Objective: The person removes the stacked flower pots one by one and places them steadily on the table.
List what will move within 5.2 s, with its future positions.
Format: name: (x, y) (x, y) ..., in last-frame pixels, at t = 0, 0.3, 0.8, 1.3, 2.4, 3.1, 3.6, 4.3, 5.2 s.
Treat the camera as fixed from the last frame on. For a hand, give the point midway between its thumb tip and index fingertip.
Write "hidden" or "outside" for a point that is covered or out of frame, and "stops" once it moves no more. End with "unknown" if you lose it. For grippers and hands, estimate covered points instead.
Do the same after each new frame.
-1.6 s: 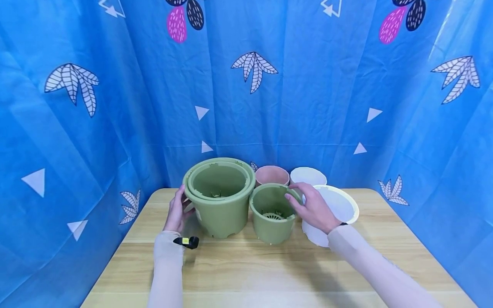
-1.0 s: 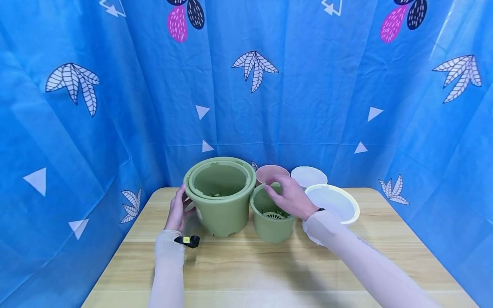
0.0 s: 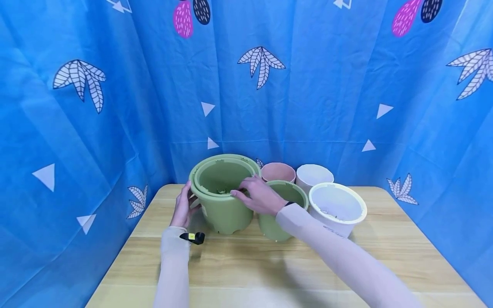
right hand: (231, 194) (223, 198) (211, 200) (200, 194) (198, 194) (212, 188) (227, 175) (240, 176) (240, 176)

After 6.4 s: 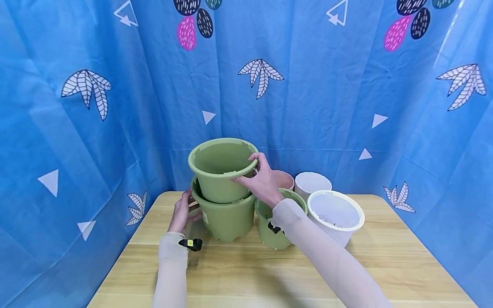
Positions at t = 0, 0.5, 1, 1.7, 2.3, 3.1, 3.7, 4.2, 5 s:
medium green plastic flower pot: (223, 172) (226, 169) (226, 166) (227, 161) (230, 170) (235, 185) (238, 192) (238, 206) (237, 230)
left hand: (190, 190) (191, 188) (193, 189) (195, 187) (201, 188) stops
right hand: (238, 169) (242, 165) (243, 161) (247, 156) (254, 166) (262, 183) (267, 193) (267, 204) (264, 226)

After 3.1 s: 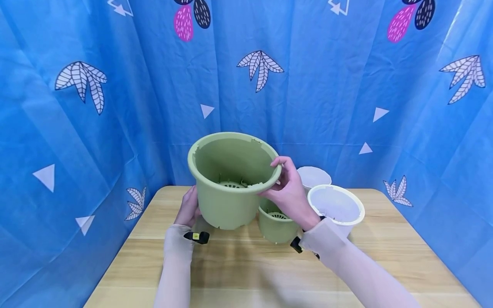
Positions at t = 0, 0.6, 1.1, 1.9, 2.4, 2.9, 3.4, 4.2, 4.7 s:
medium green plastic flower pot: (233, 181) (237, 188) (236, 201) (236, 225) (237, 236) (238, 243) stops
right hand: (261, 178) (266, 188) (266, 200) (263, 222) (262, 234) (262, 242) (263, 244) (261, 244) (259, 246)

